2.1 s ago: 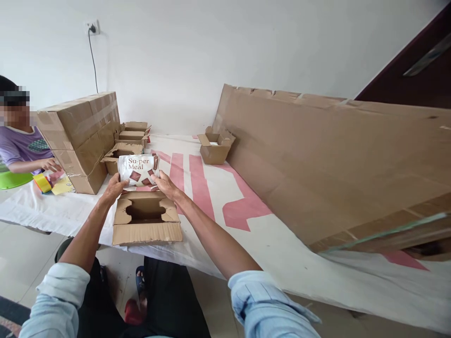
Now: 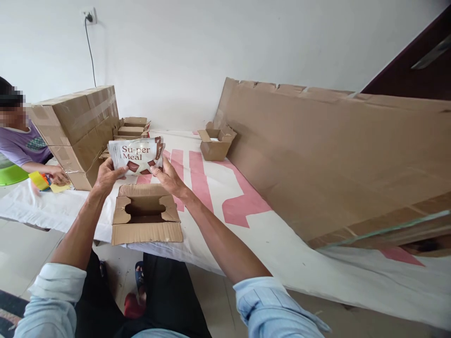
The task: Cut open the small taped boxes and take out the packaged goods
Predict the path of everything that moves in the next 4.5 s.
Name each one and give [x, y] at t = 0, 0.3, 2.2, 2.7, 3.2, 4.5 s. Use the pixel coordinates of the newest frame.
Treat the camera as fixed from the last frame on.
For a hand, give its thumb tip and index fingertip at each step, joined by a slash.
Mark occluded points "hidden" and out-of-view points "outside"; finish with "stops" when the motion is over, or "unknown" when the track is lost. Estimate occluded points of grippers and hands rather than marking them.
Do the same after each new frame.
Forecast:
white Su-per Meal packets: [136, 156] [93, 130] hidden [125, 167] [125, 167] hidden
small open cardboard box: [147, 212] [147, 212] hidden hidden [137, 203] [118, 167]
left hand: [129, 167]/[122, 161] [97, 149]/[86, 141] unknown
right hand: [148, 165]/[147, 157] [168, 168]/[164, 167] unknown

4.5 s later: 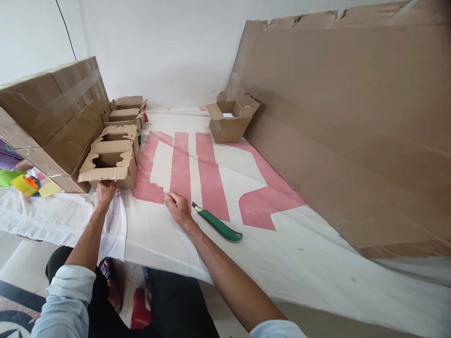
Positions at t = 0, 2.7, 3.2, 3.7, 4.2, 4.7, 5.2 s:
small open cardboard box: [109, 164] [113, 152] [113, 158] [116, 156] stops
green utility knife: [218, 223] [218, 223] [218, 223] [218, 223] [218, 223] [209, 218] [207, 217]
left hand: [118, 181]/[116, 185] [111, 166]/[106, 156] [120, 174]/[108, 171] [130, 174]/[125, 174] [150, 234]/[153, 231] [155, 273]/[161, 272] [150, 280]/[156, 276]
right hand: [166, 195]/[166, 203] [165, 194]/[167, 201] [165, 196]/[166, 203] [166, 198]/[166, 203] [167, 200]/[166, 204] [207, 220]/[207, 213] [207, 219]/[206, 211]

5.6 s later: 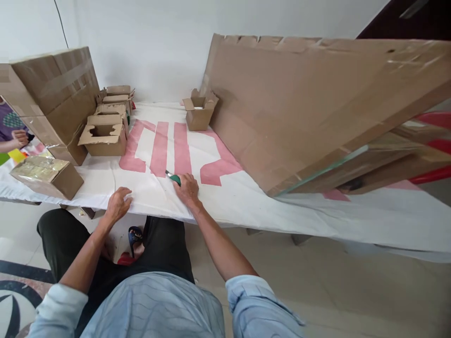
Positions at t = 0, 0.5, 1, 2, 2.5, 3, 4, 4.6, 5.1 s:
green utility knife: [175, 178] [177, 177] [178, 176] [185, 167] [178, 165] [176, 180] [176, 181] [178, 186] [179, 187]
small cardboard box with shiny tape: [48, 177] [48, 177] [48, 177] [48, 177] [48, 177] [48, 177] [85, 178] [121, 182] [124, 182]
left hand: [128, 199]/[133, 194] [136, 162]/[139, 162] [138, 162]/[139, 160] [199, 263]/[205, 255] [195, 242]/[200, 235] [129, 205]/[133, 202] [69, 179]/[59, 171] [88, 187]/[91, 177] [91, 186]/[94, 179]
right hand: [175, 182]/[174, 179] [175, 181]/[174, 177] [175, 182]/[175, 178] [181, 171]/[181, 170] [176, 168]/[176, 167] [175, 184]/[175, 180] [176, 184]/[176, 180] [179, 189]/[179, 185] [179, 191]/[179, 186]

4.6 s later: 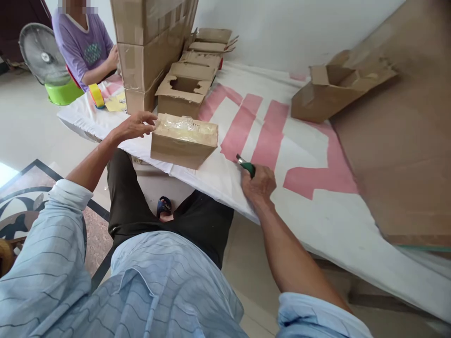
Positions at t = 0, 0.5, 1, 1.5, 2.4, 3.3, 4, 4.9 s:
green utility knife: [248, 167] [249, 169] [247, 168] [234, 148] [228, 149] [229, 148] [234, 145] [234, 145]
left hand: [154, 132]/[158, 123] [156, 133]/[159, 126] [159, 132]/[165, 123] [166, 127]/[166, 123] [167, 129]/[167, 122] [168, 127]/[166, 128] [169, 125]/[165, 130] [170, 130]/[164, 129]
right hand: [245, 172]/[245, 167] [245, 174]/[246, 169] [243, 173]/[245, 168] [235, 134]/[231, 144] [231, 137]/[227, 144] [231, 138]/[227, 144] [237, 135]/[232, 141] [237, 134]/[231, 141]

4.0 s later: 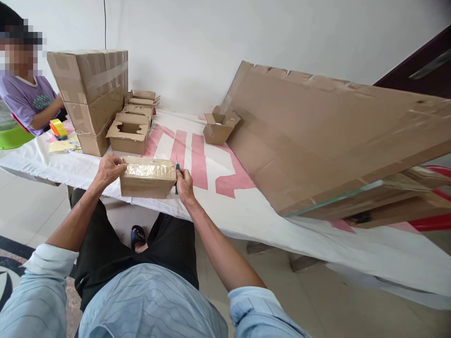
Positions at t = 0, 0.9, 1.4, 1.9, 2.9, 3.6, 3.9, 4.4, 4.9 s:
green utility knife: [178, 175] [177, 175] [175, 174] [167, 170] hidden [138, 170] [145, 171] [166, 173] [179, 178]
left hand: [124, 166]/[122, 170] [126, 170]/[121, 169] [131, 173]/[128, 172] [124, 186]/[128, 175] [123, 187]/[129, 175] [121, 185]/[129, 174] [122, 184]/[131, 174] [125, 184]/[133, 176] [129, 182]/[134, 173]
right hand: [176, 167]/[176, 171] [176, 166]/[175, 171] [174, 170]/[173, 172] [164, 175]/[159, 170] unknown

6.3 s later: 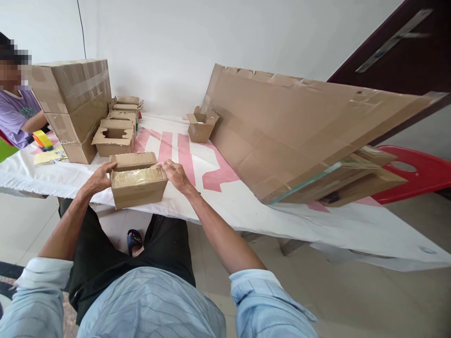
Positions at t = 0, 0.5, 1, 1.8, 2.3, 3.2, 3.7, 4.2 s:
small cardboard box with shiny tape: [138, 182] [133, 180] [132, 179] [131, 177] [130, 177] [133, 178] stops
left hand: [121, 183]/[121, 166] [120, 177]/[118, 164] [118, 180]/[114, 167] [121, 189]/[118, 181] [126, 191]/[117, 191] [120, 195]/[112, 173] [122, 194]/[113, 185] [124, 200]/[113, 193]
right hand: [158, 163]/[154, 170] [155, 177]/[160, 181] [159, 185]/[154, 187] [145, 187]/[141, 176] [136, 187]/[142, 184] [156, 176]/[154, 174] [150, 167]/[151, 164] [159, 164]/[161, 169]

